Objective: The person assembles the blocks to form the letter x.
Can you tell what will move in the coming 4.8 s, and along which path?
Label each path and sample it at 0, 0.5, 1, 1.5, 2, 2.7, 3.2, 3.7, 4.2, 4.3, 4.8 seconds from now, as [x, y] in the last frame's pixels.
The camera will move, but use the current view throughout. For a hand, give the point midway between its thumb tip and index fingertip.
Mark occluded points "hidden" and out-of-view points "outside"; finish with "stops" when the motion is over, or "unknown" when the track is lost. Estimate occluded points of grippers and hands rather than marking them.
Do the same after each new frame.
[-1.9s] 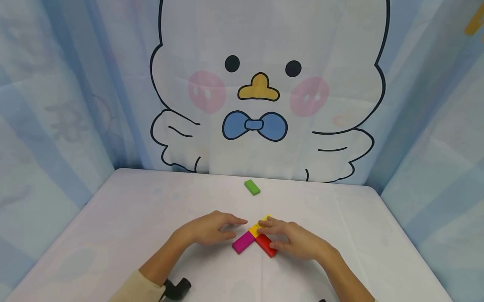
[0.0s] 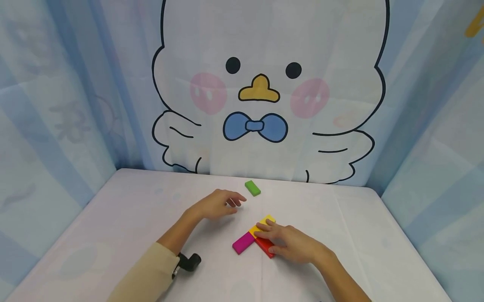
green rectangular block: [253, 188] [253, 188] [253, 188] [253, 188] [254, 188] [254, 189] [253, 189] [250, 192] [248, 196] [247, 197] [245, 203]
left hand: [243, 205] [248, 191] [251, 185] [254, 186] [256, 190] [255, 189] [255, 190] [252, 192] [249, 196] [248, 197] [247, 202]

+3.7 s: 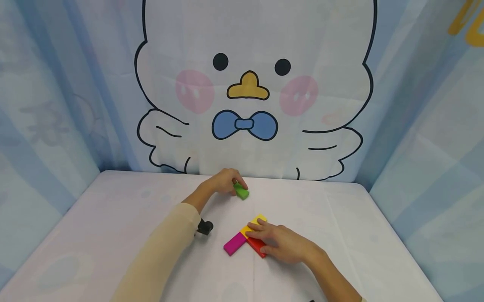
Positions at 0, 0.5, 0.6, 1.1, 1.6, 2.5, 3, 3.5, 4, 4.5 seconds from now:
green rectangular block: [241, 191] [238, 196] [238, 197] [236, 203] [235, 208] [235, 220] stops
left hand: [243, 192] [240, 195] [239, 196] [238, 202] [236, 208] [236, 218] [237, 220] stops

